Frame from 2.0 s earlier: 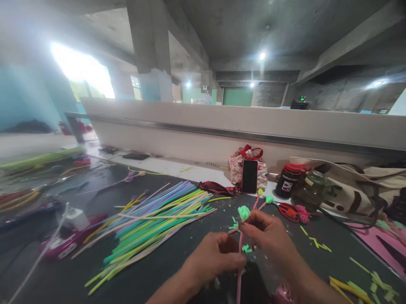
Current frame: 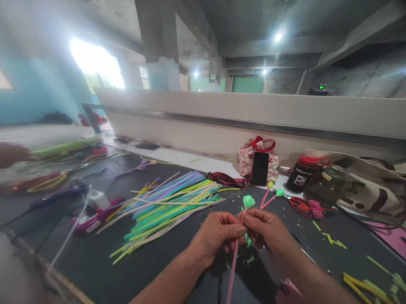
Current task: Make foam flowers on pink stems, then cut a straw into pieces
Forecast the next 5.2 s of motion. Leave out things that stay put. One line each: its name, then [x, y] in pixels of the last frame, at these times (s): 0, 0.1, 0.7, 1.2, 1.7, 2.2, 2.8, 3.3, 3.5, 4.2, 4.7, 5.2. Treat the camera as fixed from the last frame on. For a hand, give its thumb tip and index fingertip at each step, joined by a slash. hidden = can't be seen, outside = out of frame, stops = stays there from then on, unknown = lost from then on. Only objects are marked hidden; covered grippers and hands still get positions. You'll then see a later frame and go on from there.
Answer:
green flower on pink stem: [248, 203] [247, 202] [249, 204] [243, 192] [247, 190] [239, 180] [239, 179] [245, 186] [247, 188] [253, 194] stops
green flower on pink stem: [280, 193] [280, 193] [280, 193] [279, 192] [283, 171] [257, 171] [259, 170] [286, 175] [289, 196] [283, 204] hidden hidden
left hand: [245, 229]/[239, 232] [246, 229]/[239, 233] [257, 251]/[250, 256] [249, 226]/[241, 232] [249, 225]/[244, 234] [242, 216]/[238, 226] [241, 217]/[240, 226] [244, 222]/[243, 231] [246, 224]/[243, 231] [250, 230]/[246, 238] stops
right hand: [242, 215]/[240, 222] [242, 215]/[240, 223] [250, 217]/[247, 226] [270, 195]/[270, 195] [278, 182]/[276, 185] [259, 192]/[259, 196] [261, 191]/[259, 197] [300, 185]/[306, 189] [305, 200]/[307, 204] [297, 212]/[298, 215] [278, 203]/[279, 199] [276, 205]/[277, 202]

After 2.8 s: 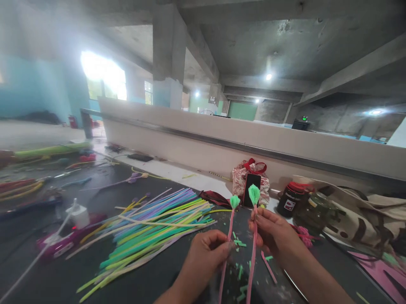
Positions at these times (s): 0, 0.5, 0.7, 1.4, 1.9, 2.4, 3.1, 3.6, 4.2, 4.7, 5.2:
green flower on pink stem: [235, 203] [240, 210] [241, 212] [246, 218] [247, 220] [246, 220] [246, 219] [244, 216] [234, 208] [238, 215] [250, 214]
green flower on pink stem: [254, 195] [277, 200] [280, 222] [275, 230] hidden hidden [273, 230] stops
yellow flower on pink stem: [263, 208] [263, 208] [263, 208] [263, 208] [263, 208] [263, 208] [263, 209] [259, 191] [252, 206] [253, 218] [260, 218]
left hand: [236, 244]/[233, 254] [238, 250]/[236, 260] [240, 252]/[237, 261] [243, 259]/[239, 269] [242, 260]/[238, 270] [245, 260]/[240, 271] [241, 256]/[237, 266] [242, 251]/[238, 262] [237, 244]/[235, 253] [241, 255]/[239, 266] [248, 257]/[246, 270]
right hand: [255, 216]/[253, 222] [290, 211]/[296, 216] [296, 227]/[298, 231] [289, 240]/[290, 243] [270, 229]/[272, 225] [268, 231]/[269, 228] [262, 214]/[263, 212] [263, 208]/[264, 209] [248, 233]/[250, 240] [245, 246]/[246, 253] [246, 239]/[243, 244]

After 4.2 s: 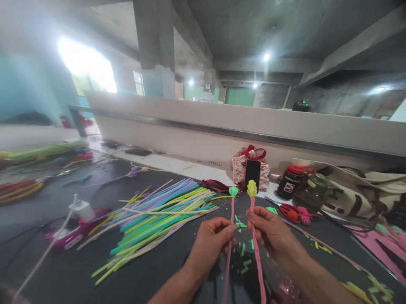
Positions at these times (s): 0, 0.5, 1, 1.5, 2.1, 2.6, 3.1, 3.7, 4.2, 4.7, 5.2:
green flower on pink stem: [233, 193] [238, 199] [249, 197] [250, 209] [247, 206] [248, 201] [263, 202] [256, 202] [235, 192] [235, 191] [242, 186]
yellow flower on pink stem: [252, 189] [253, 201] [260, 200] [264, 207] [263, 202] [272, 193] [292, 202] [285, 201] [266, 193] [258, 192] [262, 187]
left hand: [238, 225]/[236, 234] [242, 234]/[241, 244] [249, 236]/[247, 247] [255, 225]/[253, 236] [249, 220]/[250, 236] [260, 213]/[261, 218] [280, 223]/[276, 229] [276, 224]/[272, 223] [255, 209]/[253, 206] [253, 211]/[251, 207] [255, 206]/[256, 203]
right hand: [248, 215]/[250, 221] [246, 226]/[247, 233] [246, 220]/[244, 225] [244, 233]/[247, 246] [247, 228]/[248, 240] [258, 220]/[261, 227] [269, 228]/[273, 232] [256, 228]/[261, 226] [253, 221]/[251, 227] [251, 219]/[251, 228] [256, 218]/[255, 229]

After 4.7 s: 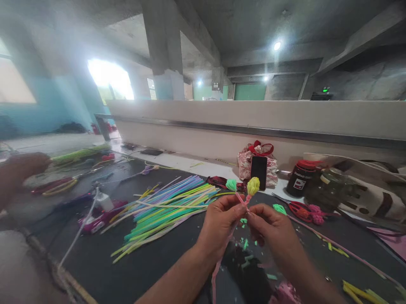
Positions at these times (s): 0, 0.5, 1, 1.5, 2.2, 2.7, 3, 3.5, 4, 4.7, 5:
green flower on pink stem: [232, 186] [238, 181] [238, 187] [237, 187] [241, 187] [233, 193] [233, 191] [243, 197] [240, 191] [232, 185] [236, 193]
yellow flower on pink stem: [253, 186] [255, 180] [260, 184] [257, 187] [253, 185] [251, 185] [251, 185] [268, 192] [268, 183] [256, 189] [260, 199]
left hand: [247, 205]/[248, 201] [248, 200]/[252, 197] [254, 206]/[255, 206] [250, 208]/[252, 205] [248, 207]/[249, 209] [246, 206]/[246, 213] [244, 202]/[244, 213] [253, 210]/[249, 225] [252, 211]/[254, 217] [237, 199]/[238, 205] [233, 216]/[236, 223]
right hand: [246, 213]/[247, 222] [250, 212]/[250, 223] [256, 206]/[254, 215] [251, 212]/[249, 221] [248, 215]/[247, 224] [246, 219]/[245, 229] [245, 216]/[244, 219] [253, 217]/[250, 213] [252, 206]/[249, 202] [253, 215]/[247, 219] [252, 216]/[250, 224]

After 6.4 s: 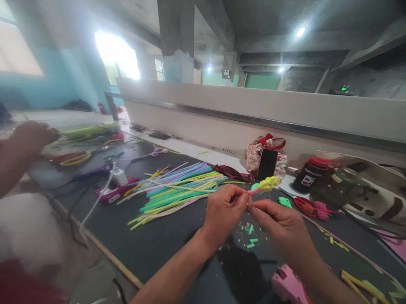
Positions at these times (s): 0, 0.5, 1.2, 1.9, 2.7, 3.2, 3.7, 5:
green flower on pink stem: [255, 187] [250, 185] [244, 182] [243, 185] [243, 184] [246, 184] [242, 181] [229, 186]
yellow flower on pink stem: [269, 183] [257, 177] [242, 168] [241, 172] [226, 176] [230, 176] [225, 174] [218, 190]
left hand: [244, 196]/[247, 202] [250, 208]/[253, 216] [234, 187]/[233, 193] [233, 195]/[232, 194] [234, 194]/[232, 193] [242, 192]/[241, 194] [240, 193]/[237, 193] [238, 198]/[237, 201]
right hand: [252, 210]/[247, 215] [261, 202]/[264, 209] [240, 194]/[235, 189] [229, 208]/[223, 196] [237, 192]/[235, 192] [243, 195]/[239, 183] [242, 195]/[239, 185] [241, 205]/[238, 204]

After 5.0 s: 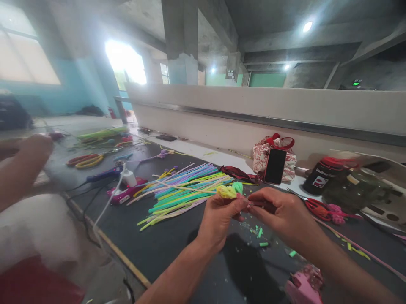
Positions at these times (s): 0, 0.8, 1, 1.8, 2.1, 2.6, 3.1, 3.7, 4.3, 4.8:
green flower on pink stem: [237, 187] hidden hidden [235, 176] [231, 186] [240, 189] [246, 201] [243, 202] [245, 202] [243, 196]
yellow flower on pink stem: [226, 192] [228, 183] [226, 179] [244, 165] [240, 175] [252, 177] [260, 193] [262, 191] [263, 191] [260, 186]
left hand: [248, 200]/[246, 202] [243, 192]/[239, 195] [239, 188]/[232, 188] [247, 194]/[250, 193] [249, 201]/[246, 202] [258, 202]/[253, 207] [261, 207]/[254, 197] [262, 209]/[252, 202] [258, 214]/[256, 216] [255, 208]/[256, 206]
right hand: [250, 207]/[247, 206] [248, 204]/[246, 207] [243, 197]/[241, 195] [246, 199]/[243, 204] [246, 205]/[243, 211] [254, 209]/[254, 212] [255, 210]/[256, 213] [254, 203]/[256, 211] [255, 205]/[254, 204] [254, 217]/[255, 220]

